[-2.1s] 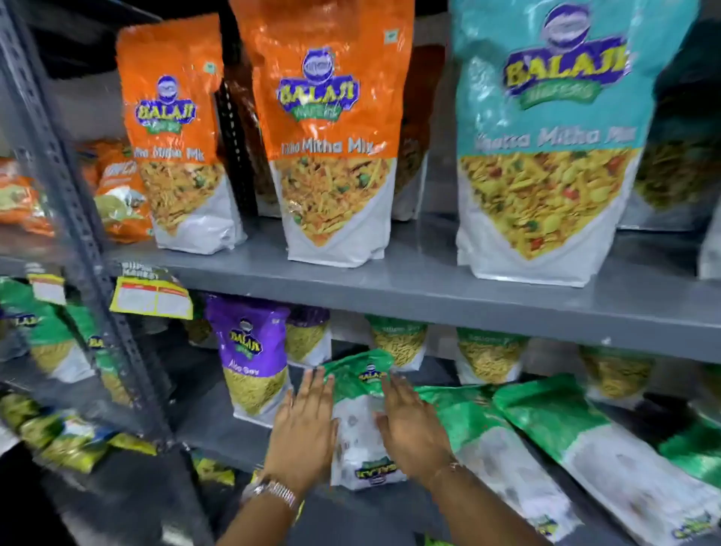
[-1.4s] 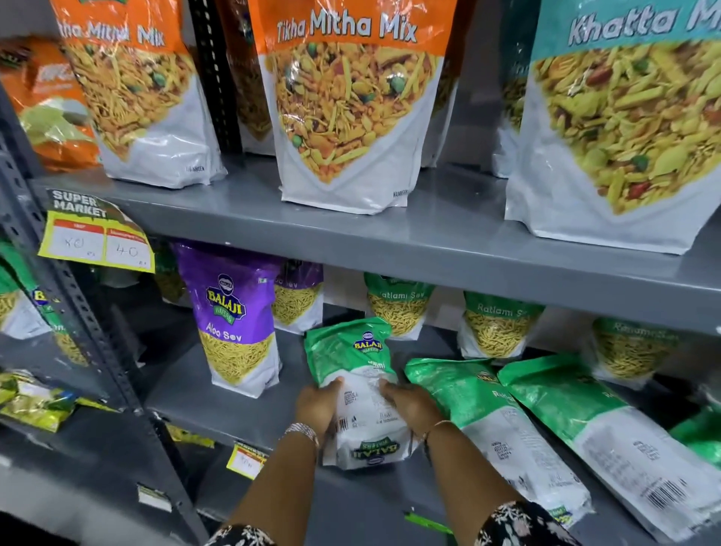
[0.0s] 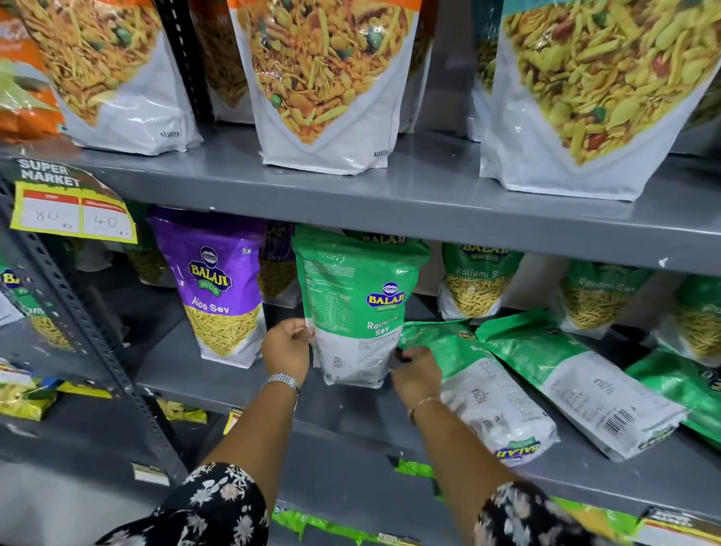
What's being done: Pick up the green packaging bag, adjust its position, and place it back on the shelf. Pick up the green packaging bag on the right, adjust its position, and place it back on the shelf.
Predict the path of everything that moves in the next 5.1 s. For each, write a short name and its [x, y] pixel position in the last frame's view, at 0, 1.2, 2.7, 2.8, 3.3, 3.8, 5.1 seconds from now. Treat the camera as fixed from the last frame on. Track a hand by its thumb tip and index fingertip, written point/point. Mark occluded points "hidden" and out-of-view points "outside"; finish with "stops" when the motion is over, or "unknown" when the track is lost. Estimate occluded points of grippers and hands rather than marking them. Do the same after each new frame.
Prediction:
green Ratlami Sev bag: [355, 306] [349, 309] [327, 311] stops
green Ratlami Sev bag: [479, 388] [479, 388] [472, 393] [470, 392] [460, 377] [476, 336] [481, 348]
green Ratlami Sev bag: [580, 383] [580, 383] [630, 393] [634, 396] [657, 403] stops
left hand: [306, 336]/[316, 330] [291, 369]/[299, 340] [456, 421]/[465, 402] [448, 425]/[456, 397] [438, 404]/[437, 368] [431, 364]/[441, 342] [431, 430]/[462, 387]
right hand: [395, 363]/[397, 357] [365, 377]/[371, 339] [579, 400]/[578, 394] [561, 389]/[572, 389] [506, 387]/[503, 393] [523, 374]/[528, 361] [474, 412]/[511, 361]

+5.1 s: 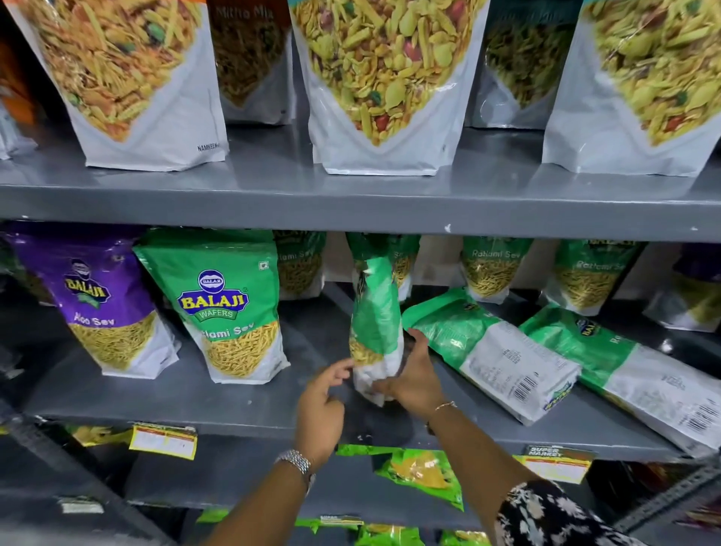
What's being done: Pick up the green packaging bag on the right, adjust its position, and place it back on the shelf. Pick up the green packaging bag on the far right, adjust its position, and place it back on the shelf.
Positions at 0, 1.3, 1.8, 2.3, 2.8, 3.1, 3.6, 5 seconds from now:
green Ratlami Sev bag: [376, 326] [354, 315] stops
green Ratlami Sev bag: [496, 355] [485, 351] [519, 365] [522, 326] [523, 318] [514, 318] [527, 316] [544, 313]
green Ratlami Sev bag: [629, 377] [629, 377] [629, 377] [629, 377] [629, 377] [629, 377] [629, 377] [623, 393]
left hand: [328, 410]/[355, 366] [320, 362]/[337, 348] [483, 380]/[487, 382] [465, 346]/[470, 329] [449, 334]/[443, 313] [444, 342]/[446, 325] [488, 394]/[490, 355] [617, 402]/[619, 401]
right hand: [369, 387]/[407, 335] [484, 365]/[520, 333] [554, 356]/[554, 371] [534, 362]/[535, 344] [535, 365]/[547, 352] [548, 368]/[560, 357] [491, 392]/[509, 352] [673, 375]/[659, 388]

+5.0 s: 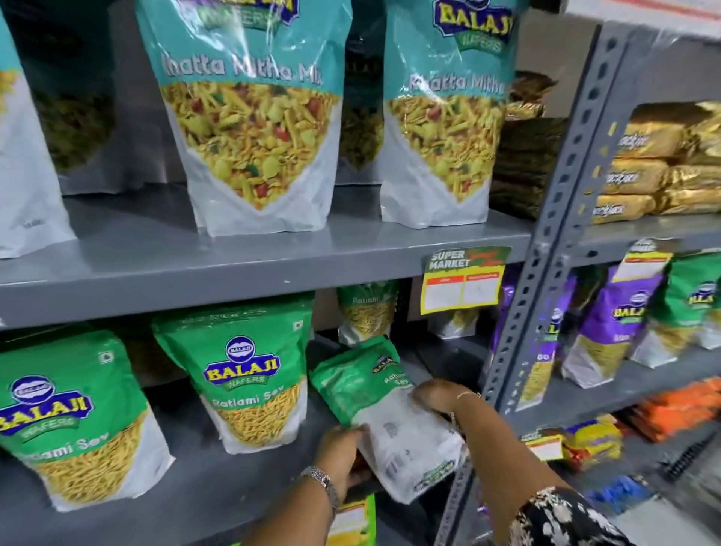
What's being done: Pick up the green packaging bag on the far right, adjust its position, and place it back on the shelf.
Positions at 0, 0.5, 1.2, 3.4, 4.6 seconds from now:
green Ratlami Sev bag: [389, 417] [386, 357] [393, 347] stops
left hand: [371, 431]/[374, 430] [356, 375]/[349, 359] [364, 409]/[370, 391] outside/[50, 521] outside
right hand: [420, 389]/[417, 402] [418, 368]/[414, 364] [380, 406]/[408, 389] [167, 489]/[171, 451] outside

